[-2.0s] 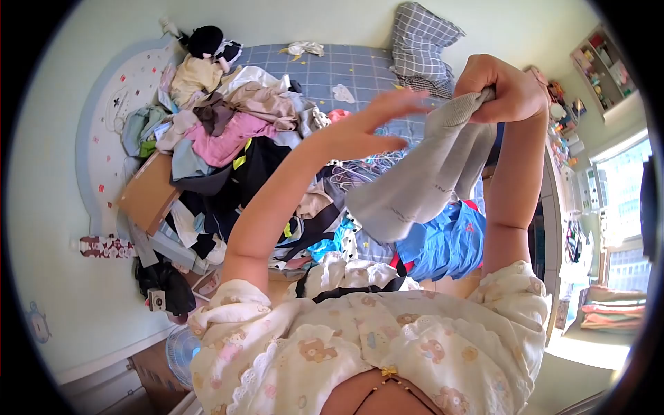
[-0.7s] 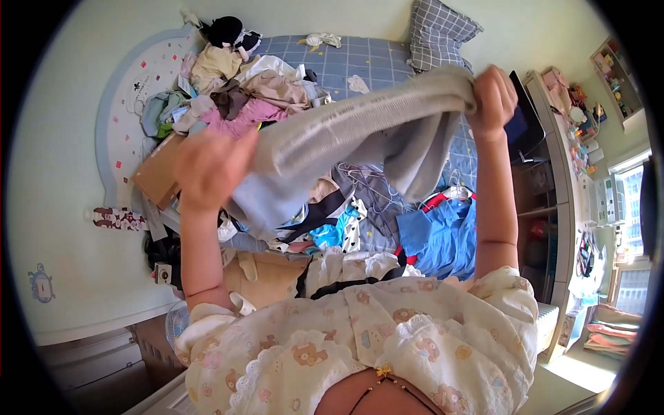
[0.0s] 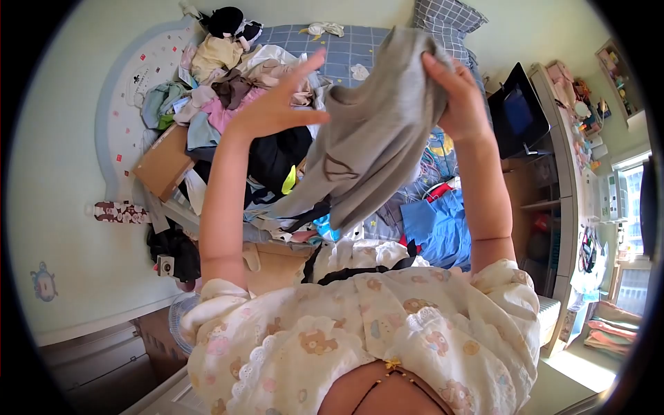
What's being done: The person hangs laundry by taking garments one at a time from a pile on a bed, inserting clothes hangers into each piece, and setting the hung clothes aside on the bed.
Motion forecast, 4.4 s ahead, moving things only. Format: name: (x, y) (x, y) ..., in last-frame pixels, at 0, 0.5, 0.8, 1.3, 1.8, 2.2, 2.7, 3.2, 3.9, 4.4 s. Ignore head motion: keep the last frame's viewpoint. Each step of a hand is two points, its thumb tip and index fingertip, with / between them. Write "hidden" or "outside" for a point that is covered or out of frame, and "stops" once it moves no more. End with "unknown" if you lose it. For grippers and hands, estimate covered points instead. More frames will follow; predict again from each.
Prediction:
gray sweatshirt with B logo: (376, 130) (363, 116) (381, 170) (360, 183) (368, 170) (360, 170) (358, 178) (372, 180) (381, 199) (367, 208)
white clothes hanger: hidden hidden hidden (389, 147) (389, 147) (381, 147) (377, 153) (398, 151) (389, 176) (375, 177)
left hand: (325, 111)/(325, 59) (278, 73)/(274, 58) (288, 230)/(290, 214) (307, 160)/(308, 160) (327, 168)/(326, 159) (317, 179)/(317, 171) (311, 181)/(307, 174) (333, 162)/(324, 149) (343, 176)/(336, 172) (333, 184)/(326, 181)
right hand: (431, 59)/(409, 57) (482, 78)/(475, 66) (481, 193)/(471, 185) (401, 155)/(396, 156) (401, 162)/(400, 160) (412, 149)/(405, 134) (413, 158)/(408, 145) (412, 164)/(422, 147) (356, 162)/(349, 176) (417, 173)/(422, 156)

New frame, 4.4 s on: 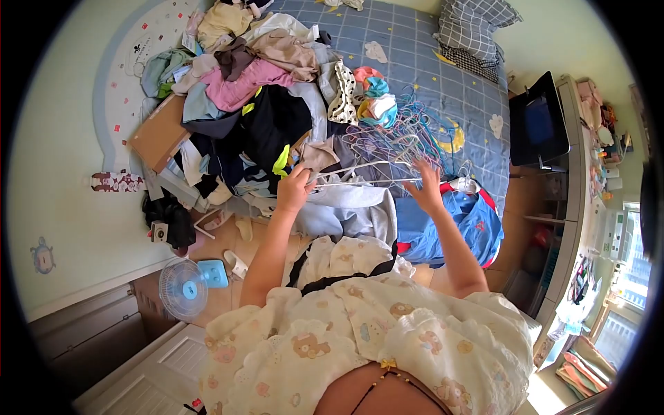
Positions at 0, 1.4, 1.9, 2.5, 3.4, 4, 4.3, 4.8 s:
gray sweatshirt with B logo: (348, 211) (305, 101) (270, 125) (268, 124) (254, 159) (418, 253) (483, 305) (470, 333)
white clothes hanger: (363, 176) (360, 34) (283, 15) (210, 25) (317, 53) (474, 131) (543, 198) (502, 292)
left hand: (316, 180)/(307, 176) (284, 11)/(280, 1) (182, 24)/(173, 12) (136, 87)/(135, 77) (173, 99)/(172, 92) (338, 198)/(338, 193) (425, 288)/(423, 280) (438, 344)/(436, 339)
right hand: (411, 178)/(419, 161) (429, 72)/(433, 51) (416, 140)/(426, 134) (354, 62)/outside (365, 123)/(374, 94) (539, 250)/(546, 247) (570, 292)/(576, 289) (522, 339)/(526, 342)

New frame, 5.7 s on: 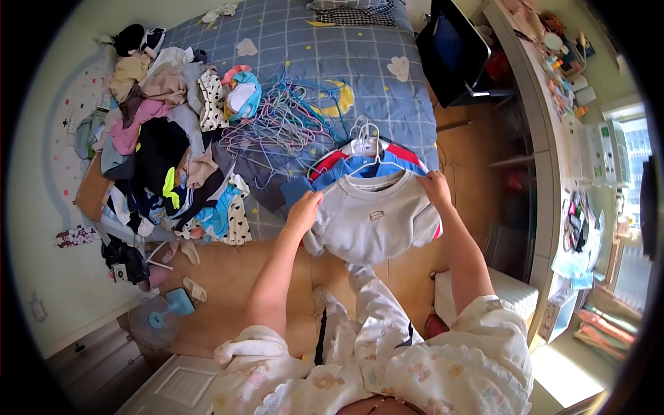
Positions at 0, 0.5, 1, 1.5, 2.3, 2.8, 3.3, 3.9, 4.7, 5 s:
gray sweatshirt with B logo: (373, 218) (366, 205) (383, 201) stops
white clothes hanger: (373, 164) (363, 147) stops
black shirt with neon yellow panels: (163, 161) (163, 161) (163, 161) (159, 164) (103, 160) (103, 131) (99, 126) (95, 132) (79, 177) (90, 155)
left hand: (316, 202)/(318, 198) (324, 194)/(297, 172) (232, 200)/(226, 185) (166, 194)/(165, 186) (76, 157)/(77, 144) (103, 203)/(87, 170) (48, 156)/(46, 148) (35, 133)/(42, 124) (36, 150)/(41, 145) (85, 141)/(90, 113)
right hand: (419, 180)/(425, 178) (401, 172)/(417, 146) (346, 163)/(347, 159) (284, 201)/(284, 199) (105, 149)/(104, 141) (64, 107)/(65, 105) (81, 76)/(94, 72) (115, 105)/(122, 101) (48, 158)/(42, 133) (45, 115)/(52, 123)

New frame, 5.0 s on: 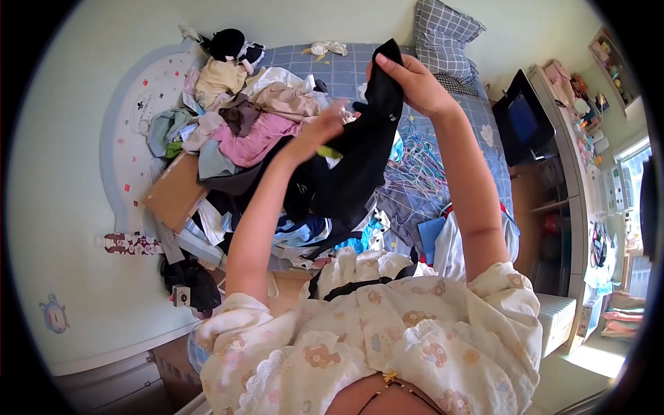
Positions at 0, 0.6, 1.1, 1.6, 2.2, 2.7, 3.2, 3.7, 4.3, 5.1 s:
black shirt with neon yellow panels: (361, 150) (384, 180) (373, 185) (375, 173) (373, 191) (344, 162) (354, 128) (358, 134) (368, 166) (412, 186)
blue clothes hanger: hidden hidden hidden hidden (409, 203) (394, 158) (372, 95) (401, 64) (338, 109) (380, 120)
left hand: (342, 129)/(342, 100) (324, 180)/(319, 176) (337, 205)/(333, 207) (336, 198)/(333, 193) (324, 188)/(326, 185) (321, 100)/(308, 100) (369, 74)/(352, 66) (340, 43)/(329, 41) (266, 115)/(261, 108) (335, 138)/(326, 140)
right hand: (377, 57)/(368, 77) (426, 165)/(430, 163) (413, 184)/(412, 187) (405, 160)/(405, 167) (429, 200)/(427, 206) (457, 188)/(453, 201) (419, 141)/(425, 159) (449, 139)/(464, 123) (459, 139)/(466, 134) (470, 137)/(464, 132)

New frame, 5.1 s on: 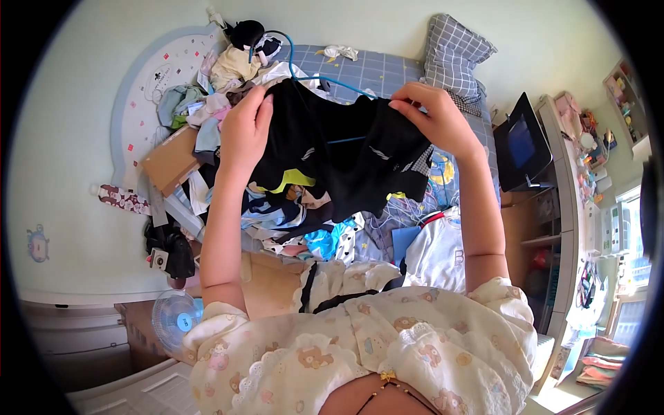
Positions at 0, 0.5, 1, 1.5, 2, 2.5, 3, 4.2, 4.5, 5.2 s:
black shirt with neon yellow panels: (337, 150) (315, 208) (338, 289) (403, 314) (476, 331) (472, 271) (461, 257) (440, 245) stops
blue clothes hanger: (316, 91) (328, 124) (354, 230) (442, 275) (496, 324) (480, 240) (468, 226) hidden hidden hidden
black T-shirt with white print: (273, 163) (273, 163) (273, 163) (273, 163) (273, 163) (273, 163) (273, 163) (273, 163) (276, 159) (262, 151)
left hand: (270, 101)/(263, 102) (223, 183)/(218, 174) (248, 261)/(246, 253) (370, 298)/(386, 289) (454, 336)/(454, 332) (455, 241)/(455, 229) (448, 253)/(445, 230) (282, 204)/(280, 195) (269, 186)/(266, 185) (226, 154)/(223, 138)
right hand: (396, 106)/(394, 102) (403, 154)/(407, 145) (440, 281)/(450, 269) (492, 309)/(495, 306) (521, 335)/(524, 334) (513, 240)/(515, 235) (481, 243)/(488, 229) (383, 209)/(383, 207) (363, 204)/(361, 203) (298, 145)/(296, 137)

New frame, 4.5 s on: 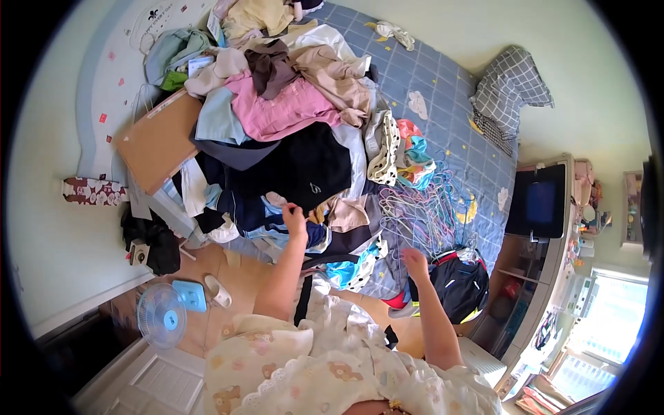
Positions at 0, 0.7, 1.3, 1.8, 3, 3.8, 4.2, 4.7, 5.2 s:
black T-shirt with white print: (306, 166) (323, 199) (392, 204) (408, 229) (341, 237) (366, 253) (361, 261) (342, 253) (362, 229)
lavender clothes hanger: hidden hidden hidden hidden (415, 238) (490, 214) (471, 215) (495, 201) (479, 323)
left hand: (298, 209)/(295, 206) (299, 246)/(298, 221) (249, 179)/(247, 109) outside/(414, 377) (327, 275)/(324, 270) (349, 267)/(346, 263) (345, 266)/(342, 262) (361, 241)/(339, 235) (449, 225)/(409, 230)
right hand: (405, 255)/(402, 252) (387, 220)/(389, 209) (608, 262)/(617, 246) (592, 288)/(592, 281) (414, 253)/(432, 236) (506, 212)/(530, 214) (484, 212)/(496, 194) (509, 195)/(516, 186) (506, 342)/(466, 323)

